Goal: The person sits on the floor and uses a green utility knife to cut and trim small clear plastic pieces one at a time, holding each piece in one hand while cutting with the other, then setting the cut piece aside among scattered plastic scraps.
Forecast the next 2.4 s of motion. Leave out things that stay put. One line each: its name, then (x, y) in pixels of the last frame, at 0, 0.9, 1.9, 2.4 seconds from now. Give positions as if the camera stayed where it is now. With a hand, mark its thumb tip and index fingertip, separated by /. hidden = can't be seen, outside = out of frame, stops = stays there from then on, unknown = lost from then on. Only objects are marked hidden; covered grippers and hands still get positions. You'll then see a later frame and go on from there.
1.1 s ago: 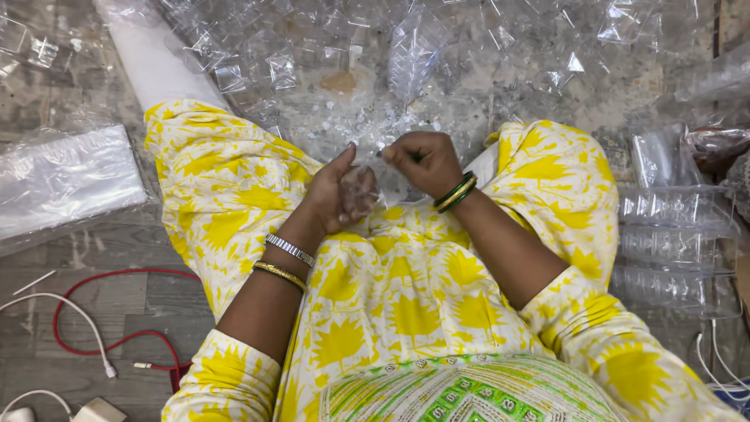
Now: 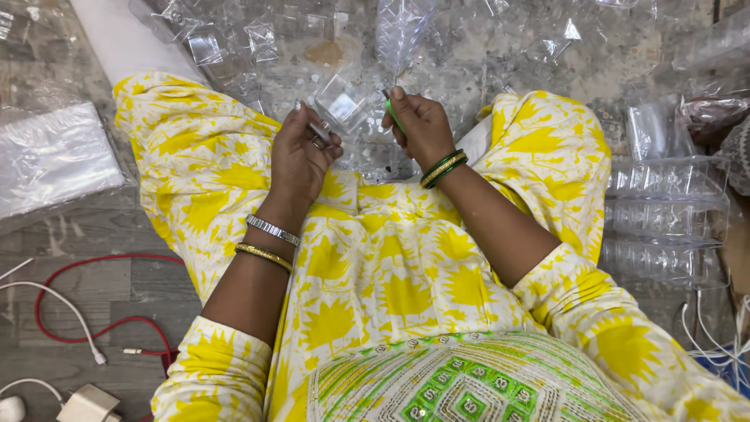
green utility knife: (394, 113) (451, 37) (471, 93) (471, 93)
small clear plastic piece: (341, 105) (405, 8) hidden hidden
stack of clear plastic pieces: (402, 33) (402, 33) (400, 17) (452, 35)
left hand: (299, 108)/(312, 120) (304, 107)/(320, 106) (313, 116)/(322, 115) (310, 114)/(320, 116)
right hand: (397, 90)/(388, 123) (416, 36)/(424, 27) (380, 67)/(426, 5) (449, 51)/(487, 31)

